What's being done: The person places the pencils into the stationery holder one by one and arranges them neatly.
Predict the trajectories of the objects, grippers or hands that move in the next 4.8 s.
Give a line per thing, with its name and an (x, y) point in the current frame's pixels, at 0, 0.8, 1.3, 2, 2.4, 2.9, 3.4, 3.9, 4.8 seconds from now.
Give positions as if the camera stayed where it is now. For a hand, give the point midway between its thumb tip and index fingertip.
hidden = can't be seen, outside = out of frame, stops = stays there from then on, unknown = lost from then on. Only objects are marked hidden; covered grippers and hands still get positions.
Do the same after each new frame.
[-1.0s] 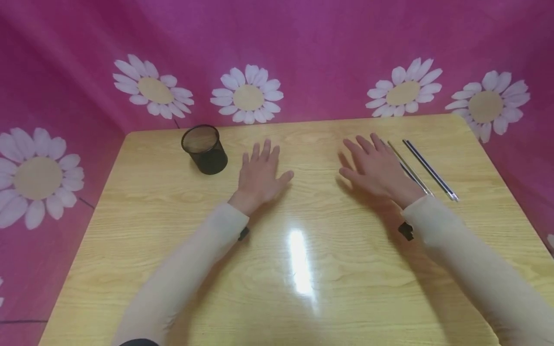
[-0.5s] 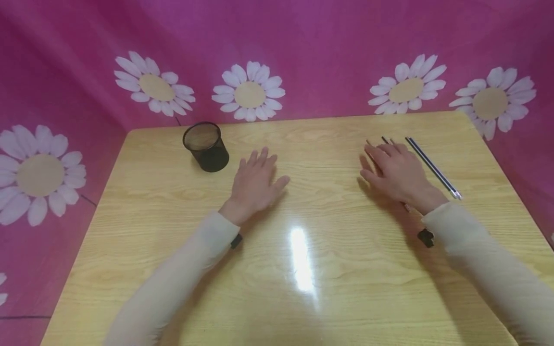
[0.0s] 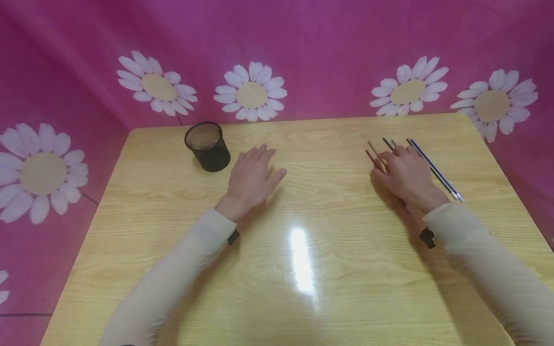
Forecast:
black mesh pencil holder: (208, 147) (208, 147) (208, 147) (208, 147) (208, 147) (208, 147) (208, 146) (217, 146) (268, 154)
left hand: (283, 160) (274, 148) (264, 134) (235, 125) (219, 122) (212, 130) (214, 137) (224, 136) (275, 144)

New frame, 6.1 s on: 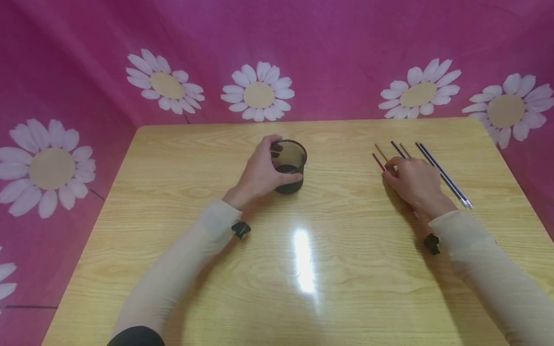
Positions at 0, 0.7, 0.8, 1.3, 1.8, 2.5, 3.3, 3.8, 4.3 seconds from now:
red pencil: (394, 185) (394, 185) (394, 184) (391, 179) (382, 172) (367, 166) (346, 150) (329, 139) (319, 127)
right hand: (385, 171) (385, 172) (384, 173) (381, 165) (375, 155) (361, 148) (342, 133) (329, 121) (322, 117)

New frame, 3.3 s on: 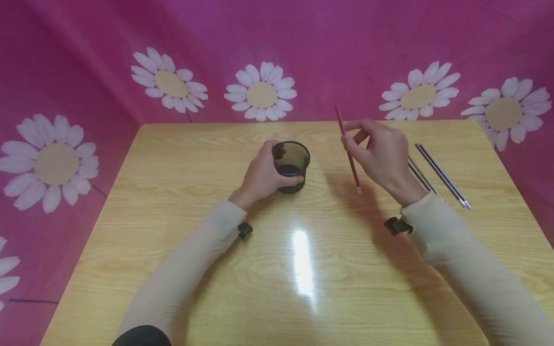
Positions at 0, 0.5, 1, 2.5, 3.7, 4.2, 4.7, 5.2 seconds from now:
red pencil: (348, 150) (332, 138) (322, 126) (298, 134) (287, 150) (284, 150) (281, 149) (278, 149)
right hand: (344, 133) (331, 121) (325, 117) (304, 124) (290, 144) (284, 143) stops

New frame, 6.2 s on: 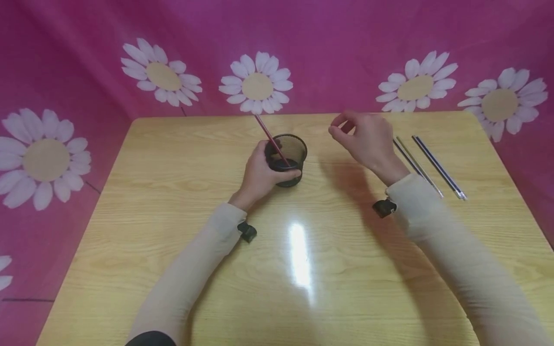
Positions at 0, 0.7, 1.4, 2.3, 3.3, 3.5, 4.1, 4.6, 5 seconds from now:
yellow pencil: (394, 168) (394, 168) (394, 167) (382, 154) (339, 124) (335, 120) (319, 105) (303, 102) (295, 113)
right hand: (335, 129) (371, 141) (386, 156) (377, 147) (339, 117) (336, 115) (322, 103) (307, 102) (301, 109)

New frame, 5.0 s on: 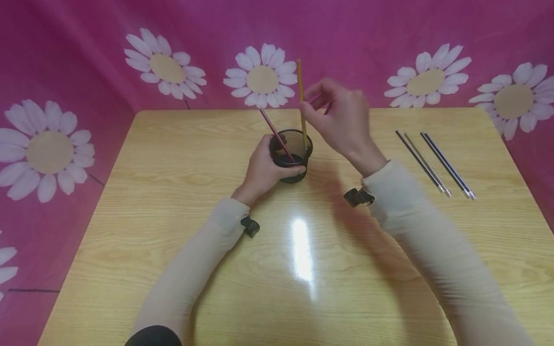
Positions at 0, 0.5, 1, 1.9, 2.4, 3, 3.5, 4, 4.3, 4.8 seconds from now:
yellow pencil: (302, 108) (295, 121) (290, 127) (284, 134) stops
right hand: (307, 104) (300, 119) (295, 126) (289, 132) (299, 125) (337, 121) (369, 133) (397, 142) (405, 147) (412, 150)

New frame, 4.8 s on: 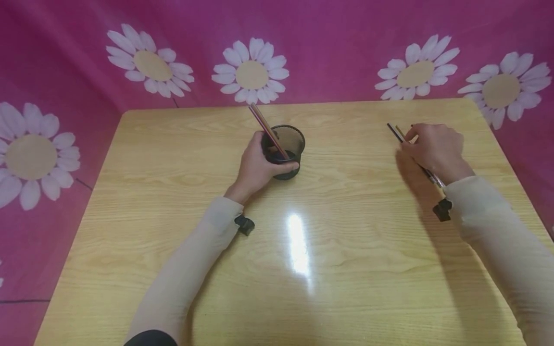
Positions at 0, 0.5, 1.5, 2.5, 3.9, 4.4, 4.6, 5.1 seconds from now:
dark blue pencil: (411, 154) (411, 154) (409, 149) (378, 129) (325, 106) (308, 98) (302, 96) (286, 102)
right hand: (404, 143) (406, 147) (404, 146) (376, 127) (329, 107) (315, 102) (310, 102) (294, 108)

